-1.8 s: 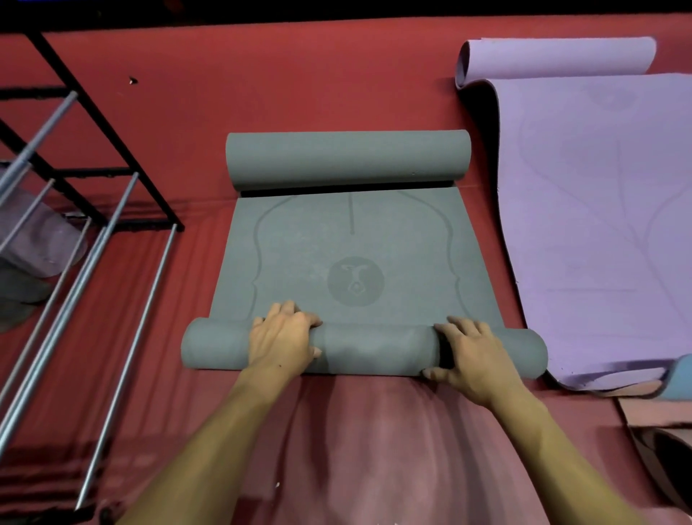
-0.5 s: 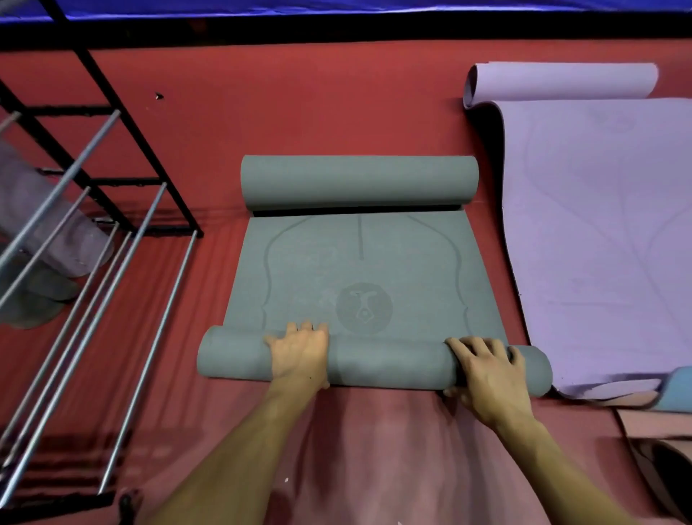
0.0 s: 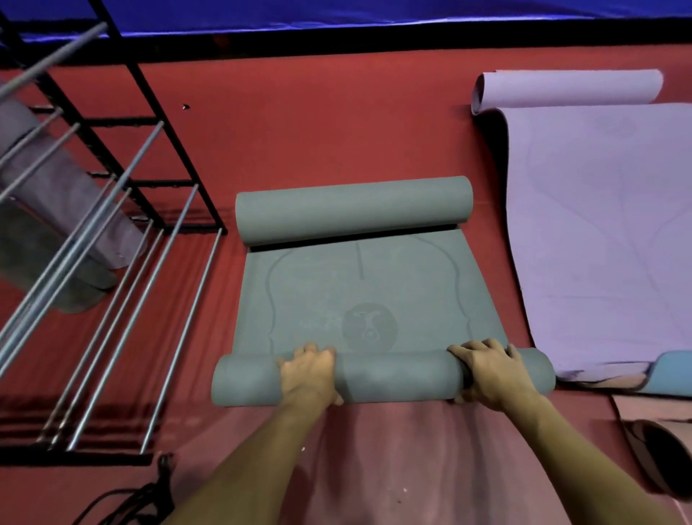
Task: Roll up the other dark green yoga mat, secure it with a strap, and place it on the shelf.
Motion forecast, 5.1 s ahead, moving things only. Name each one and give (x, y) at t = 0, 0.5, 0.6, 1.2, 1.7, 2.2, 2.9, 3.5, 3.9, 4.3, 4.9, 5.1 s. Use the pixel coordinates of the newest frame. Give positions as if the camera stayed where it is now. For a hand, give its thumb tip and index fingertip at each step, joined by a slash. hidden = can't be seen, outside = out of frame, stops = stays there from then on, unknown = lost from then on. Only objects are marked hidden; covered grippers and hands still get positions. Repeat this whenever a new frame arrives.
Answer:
dark green yoga mat: (368, 303) (366, 297) (366, 295) (362, 289) (363, 283) (365, 285) (363, 280) (362, 277) (361, 272) (361, 268) (364, 268) (372, 281)
left hand: (341, 405)/(329, 358) (351, 386)/(328, 347) (354, 392)/(329, 346) (351, 359)/(338, 327) (343, 379)/(333, 328) (336, 381)/(332, 323) (348, 369)/(329, 324) (348, 352)/(332, 317) (349, 330)/(334, 307) (357, 344)/(332, 306) (340, 343)/(331, 298) (336, 360)/(332, 315)
right hand: (450, 402)/(445, 347) (452, 385)/(456, 340) (450, 379)/(451, 332) (443, 362)/(451, 326) (438, 380)/(452, 324) (439, 376)/(447, 330) (435, 363)/(436, 306) (435, 351)/(442, 309) (439, 338)/(447, 304) (432, 351)/(451, 303) (440, 351)/(448, 304) (438, 372)/(450, 326)

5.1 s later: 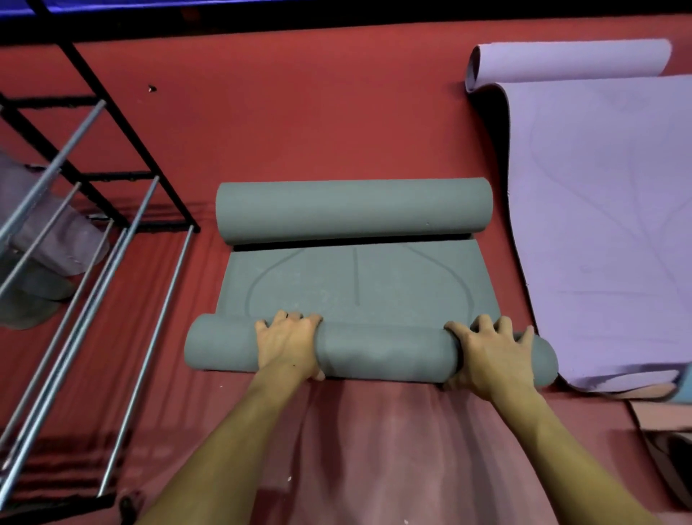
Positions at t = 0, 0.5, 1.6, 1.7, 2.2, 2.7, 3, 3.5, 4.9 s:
dark green yoga mat: (362, 284) (360, 297) (361, 284) (360, 282) (360, 279) (360, 276) (358, 300) (359, 311) (354, 301)
left hand: (324, 376)/(318, 323) (322, 391)/(322, 332) (326, 336)/(329, 305) (327, 329)/(331, 303) (347, 336)/(334, 299) (333, 351)/(333, 294) (326, 381)/(333, 330) (324, 379)/(337, 328) (345, 372)/(334, 313)
right hand: (440, 387)/(451, 332) (438, 406)/(444, 335) (442, 353)/(451, 314) (442, 345)/(449, 310) (443, 334)/(451, 308) (430, 368)/(448, 308) (438, 393)/(440, 330) (417, 355)/(432, 334) (392, 380)/(403, 324)

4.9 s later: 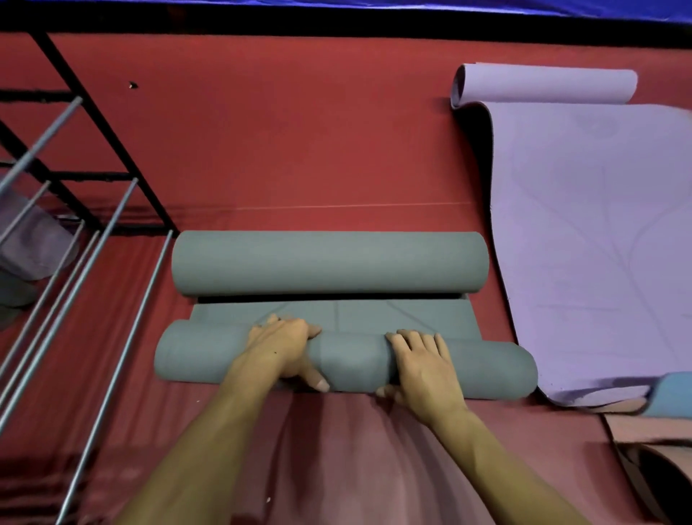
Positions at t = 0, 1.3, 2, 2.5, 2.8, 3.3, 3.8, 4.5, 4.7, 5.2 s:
dark green yoga mat: (339, 314) (342, 307) (344, 308) (349, 328) (348, 321) (348, 315) (346, 312) (346, 315) (346, 314) (350, 329)
left hand: (329, 388)/(319, 325) (331, 356)/(311, 312) (305, 370)/(296, 314) (305, 404)/(309, 328) (308, 398)/(302, 336) (312, 375)/(314, 310) (323, 375)/(315, 301) (323, 374)/(303, 313) (321, 377)/(310, 307) (322, 399)/(318, 335)
right hand: (376, 396)/(389, 337) (384, 373)/(404, 323) (408, 382)/(419, 327) (405, 418)/(402, 335) (405, 416)/(403, 330) (393, 401)/(409, 332) (396, 376)/(406, 323) (389, 374)/(403, 313) (389, 392)/(400, 315) (401, 409)/(395, 336)

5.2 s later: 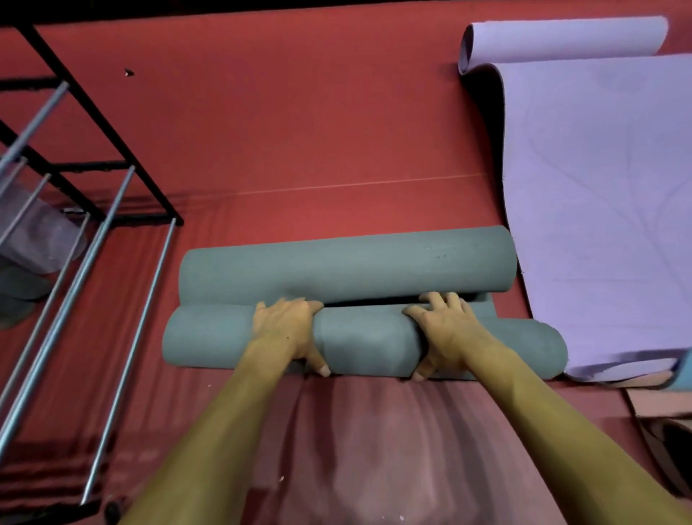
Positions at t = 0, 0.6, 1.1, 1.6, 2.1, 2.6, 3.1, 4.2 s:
dark green yoga mat: (357, 310) (353, 303) (355, 294) (354, 290) (356, 312) (356, 300) (350, 311) (353, 311)
left hand: (330, 380)/(324, 316) (331, 371)/(323, 287) (337, 360)/(325, 279) (329, 356)/(323, 284) (324, 359)/(323, 296) (347, 361)/(331, 288) (348, 367)/(328, 316) (331, 365)/(332, 301)
right hand: (411, 388)/(404, 314) (406, 373)/(397, 305) (394, 349)/(405, 287) (394, 349)/(399, 285) (393, 353)/(401, 314) (393, 329)/(402, 295) (405, 368)/(406, 305) (394, 365)/(405, 307)

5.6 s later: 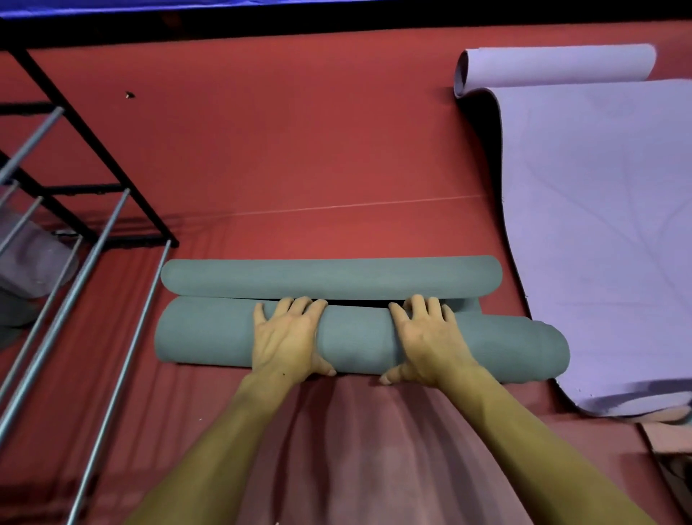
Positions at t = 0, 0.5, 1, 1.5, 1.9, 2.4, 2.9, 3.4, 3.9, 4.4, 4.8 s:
dark green yoga mat: (353, 325) (351, 339) (349, 328) (347, 321) (351, 336) (352, 340) (350, 326) (353, 310) (301, 204) hidden hidden
left hand: (342, 376)/(326, 303) (348, 374)/(330, 312) (349, 355)/(324, 306) (342, 364)/(309, 305) (329, 376)/(315, 307) (327, 355)/(308, 306) (323, 324)/(295, 299) (284, 317)/(273, 328) (298, 175)/(225, 162) unknown
right hand: (379, 384)/(395, 311) (389, 377)/(394, 312) (384, 345)/(390, 296) (380, 355)/(392, 296) (399, 379)/(392, 305) (395, 356)/(397, 301) (353, 363)/(354, 290) (352, 345)/(358, 275) (326, 186)/(369, 145) unknown

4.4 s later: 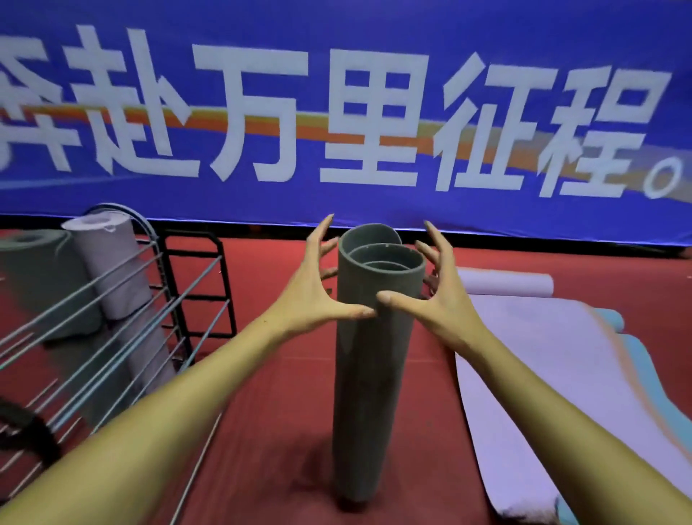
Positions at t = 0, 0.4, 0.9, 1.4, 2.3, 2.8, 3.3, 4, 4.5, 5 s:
dark green yoga mat: (370, 373) (366, 403) (359, 399) (340, 338) (230, 435) (229, 438) (242, 433) (338, 403) (384, 421) (360, 397)
black elastic strap: hidden hidden hidden hidden hidden outside outside (346, 353) (391, 346) (367, 320)
left hand: (373, 315)/(337, 223) (367, 365)/(365, 291) (371, 373)/(347, 294) (338, 367)/(344, 281) outside outside outside (339, 360)/(341, 352) (376, 440)/(369, 360) (360, 353)/(339, 321)
right hand: (379, 301)/(421, 229) (363, 348)/(371, 294) (371, 315)/(397, 276) (357, 316)/(371, 298) (203, 486)/(225, 446) (208, 505)/(224, 467) (232, 486)/(243, 447) (349, 392)/(342, 328) (401, 357)/(418, 336) (396, 313)/(402, 338)

